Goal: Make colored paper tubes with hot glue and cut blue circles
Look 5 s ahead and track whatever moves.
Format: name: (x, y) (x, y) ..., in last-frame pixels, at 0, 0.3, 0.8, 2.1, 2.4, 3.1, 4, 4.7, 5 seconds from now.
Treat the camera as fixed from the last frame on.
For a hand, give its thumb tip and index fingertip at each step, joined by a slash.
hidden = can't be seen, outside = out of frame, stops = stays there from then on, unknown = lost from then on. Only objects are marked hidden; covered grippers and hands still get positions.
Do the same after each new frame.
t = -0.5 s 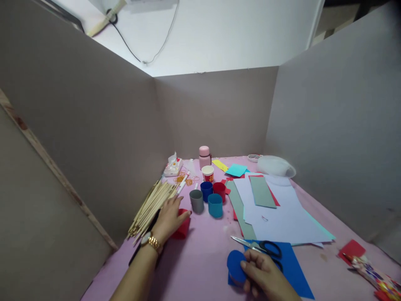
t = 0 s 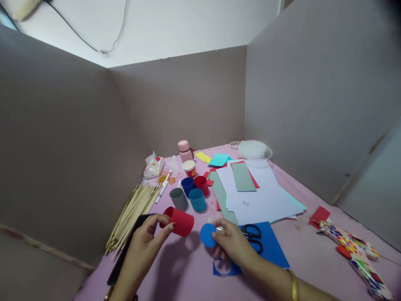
large red paper tube: (179, 222) (195, 223) (202, 229) hidden hidden hidden (178, 221) stops
blue paper circle: (209, 236) (206, 236) (206, 236) (206, 236) (206, 236) (206, 236) (206, 236) (224, 211) (240, 206)
black-handled scissors: (246, 235) (246, 235) (246, 235) (246, 235) (246, 235) (239, 232) (265, 205) (274, 195) (277, 194)
left hand: (172, 223)/(168, 230) (195, 225)/(192, 231) (203, 237)/(204, 219) unknown
right hand: (211, 234)/(210, 232) (229, 226)/(225, 221) (232, 233)/(226, 232) unknown

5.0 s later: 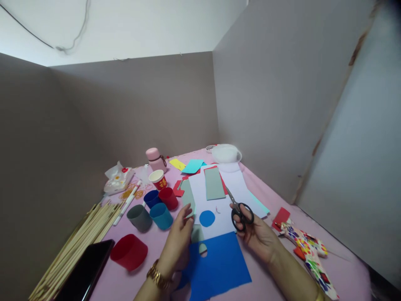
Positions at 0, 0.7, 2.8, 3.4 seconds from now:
large red paper tube: (129, 253) (129, 253) outside outside
black-handled scissors: (237, 207) (230, 227) (241, 270) (241, 270)
blue paper sheet with cutouts: (217, 266) outside outside outside
left hand: (193, 216)/(192, 207) (172, 293)/(171, 286) outside outside
right hand: (239, 206)/(232, 206) (222, 234)/(222, 223) outside outside

